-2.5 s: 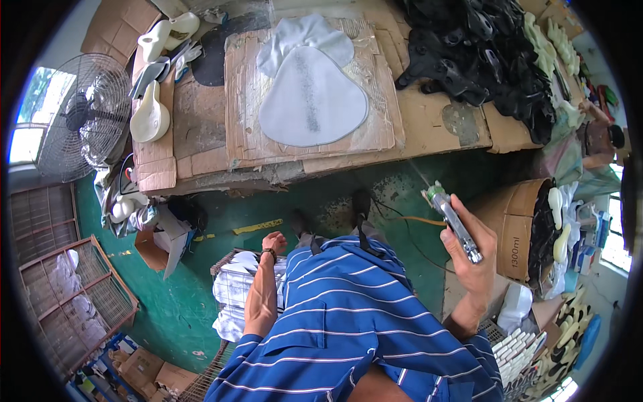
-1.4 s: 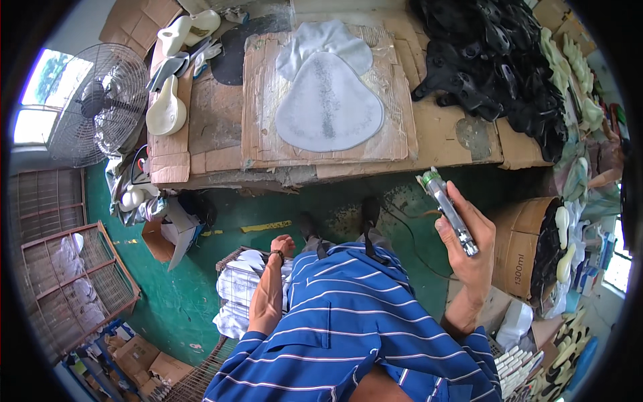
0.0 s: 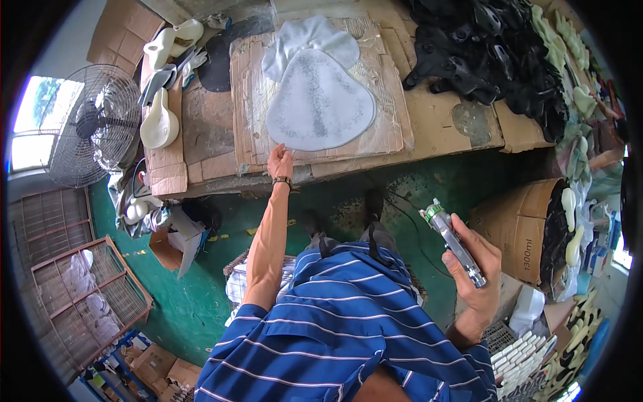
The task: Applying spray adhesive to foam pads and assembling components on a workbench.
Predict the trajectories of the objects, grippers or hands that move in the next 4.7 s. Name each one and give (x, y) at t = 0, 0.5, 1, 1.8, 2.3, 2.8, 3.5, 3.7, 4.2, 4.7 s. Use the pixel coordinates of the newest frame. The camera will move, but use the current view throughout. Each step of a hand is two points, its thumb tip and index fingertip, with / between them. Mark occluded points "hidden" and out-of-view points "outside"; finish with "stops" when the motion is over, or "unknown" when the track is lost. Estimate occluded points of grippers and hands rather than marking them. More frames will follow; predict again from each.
metal spray gun with green collar: (454, 242) (444, 219) (430, 235) (442, 235) (444, 243) (422, 206) (336, 241) (336, 247) (344, 233) (349, 221)
light gray saddle-shaped fabric piece: (320, 106) (320, 106) (320, 106) (316, 103) (318, 102) (254, 208) (354, 360) (389, 353) (408, 305) (406, 312)
left hand: (286, 152)/(283, 146) (283, 146)/(281, 140) (270, 145)/(266, 138) (278, 138)/(267, 135) (278, 134)/(274, 128) (236, 223)/(231, 209) (375, 354)/(369, 356) (410, 334)/(405, 337) (406, 279)/(413, 279) (391, 288)/(390, 295)
right hand: (446, 261)/(452, 217) (435, 236)/(445, 192) (431, 263)/(431, 207) (432, 247)/(444, 205) (435, 254)/(443, 219) (425, 220)/(414, 192) (351, 242)/(323, 244) (348, 247)/(324, 250) (355, 234)/(333, 235) (360, 224)/(340, 222)

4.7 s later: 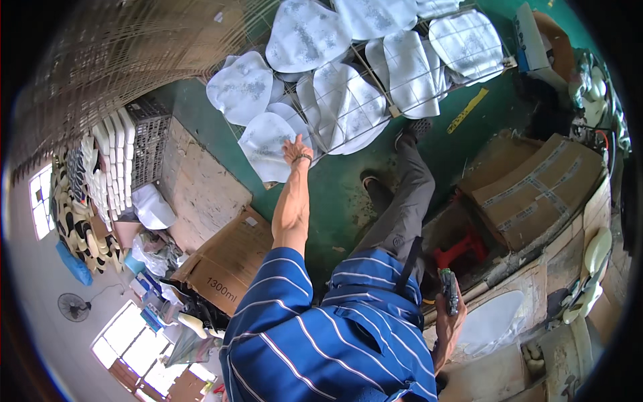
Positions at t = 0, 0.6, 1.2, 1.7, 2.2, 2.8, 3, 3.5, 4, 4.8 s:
metal spray gun with green collar: (448, 290) (449, 282) (450, 280) (482, 306) (489, 380) (495, 386) (497, 381) (509, 380) (504, 384) (500, 392)
light gray saddle-shaped fabric piece: (269, 146) (273, 140) (282, 136) (400, 197) stops
left hand: (306, 148)/(299, 137) (303, 138)/(297, 135) (317, 133)/(312, 122) (400, 162)/(403, 151) (456, 121)/(455, 123) (488, 140)/(486, 139) (473, 131)/(473, 133) (489, 142)/(487, 141) (485, 131)/(482, 131) (491, 150)/(489, 150)
right hand: (439, 298)/(454, 277) (439, 289)/(452, 271) (442, 286)/(452, 267) (472, 311)/(491, 299) (492, 375)/(494, 378) (497, 381)/(498, 386) (495, 378)/(502, 382) (507, 375)/(516, 379) (508, 379)/(507, 384) (501, 388)/(505, 389)

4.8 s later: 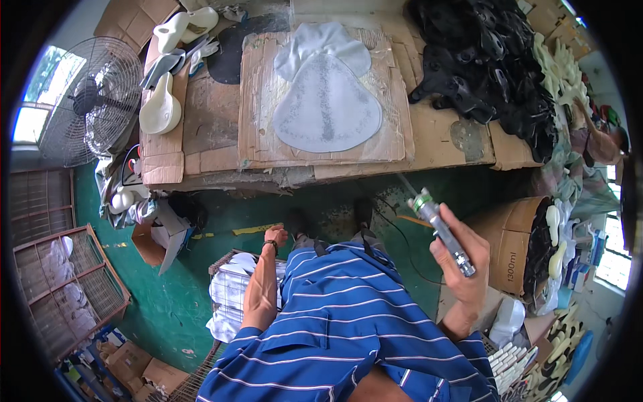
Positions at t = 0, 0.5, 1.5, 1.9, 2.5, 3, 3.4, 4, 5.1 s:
metal spray gun with green collar: (443, 232) (448, 259) (455, 245) (443, 241) (432, 229) (402, 187) (355, 195) (345, 212) (367, 216)
light gray saddle-shaped fabric piece: (327, 109) (327, 109) (327, 109) (324, 106) (319, 80) (230, 228) (255, 331) (324, 308) (325, 312)
left hand: (282, 230)/(283, 225) (282, 184)/(281, 178) (281, 139)/(270, 133) (284, 138)/(268, 138) (270, 106)/(272, 90) (247, 233)/(231, 218) (271, 321)/(260, 322) (362, 307)/(361, 303) (348, 268)/(344, 274)
right hand: (433, 247)/(442, 209) (444, 269)/(452, 234) (446, 255)/(457, 226) (436, 249)/(445, 221) (426, 240)/(431, 209) (408, 195)/(387, 176) (364, 203)/(338, 192) (357, 217)/(334, 210) (375, 228)/(355, 211)

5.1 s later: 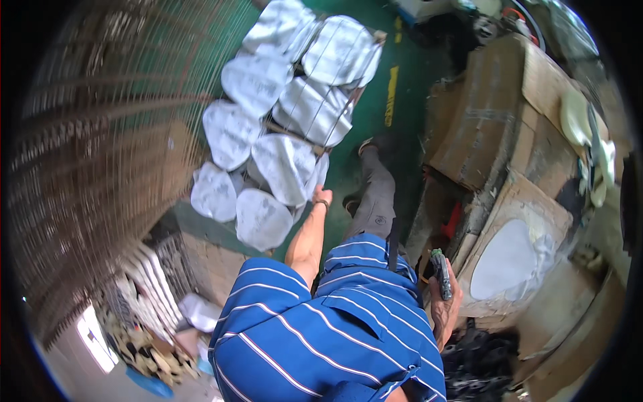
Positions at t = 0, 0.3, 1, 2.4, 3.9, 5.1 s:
metal spray gun with green collar: (441, 274) (459, 302) (433, 369) (445, 368) (436, 370) (439, 374)
light gray saddle-shaped fabric piece: (502, 260) (502, 260) (502, 260) (502, 260) (502, 260) (533, 272)
left hand: (325, 191)/(317, 184) (367, 150)/(369, 145) (410, 143)/(410, 140) (394, 145)/(393, 144) (494, 200)/(497, 194) (536, 235)/(540, 237)
right hand: (432, 281)/(444, 261) (449, 306)/(471, 294) (428, 365)/(445, 368) (444, 365)/(454, 366) (429, 364)/(447, 367) (438, 370)/(450, 370)

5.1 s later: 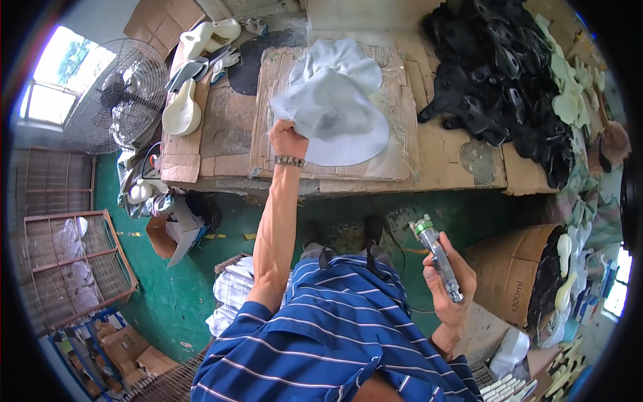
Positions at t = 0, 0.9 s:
metal spray gun with green collar: (438, 258) (299, 234)
light gray saddle-shaped fabric piece: (323, 108) (220, 282)
left hand: (288, 122)/(290, 111) (216, 295)/(213, 292)
right hand: (425, 267)/(440, 236) (301, 243)/(291, 226)

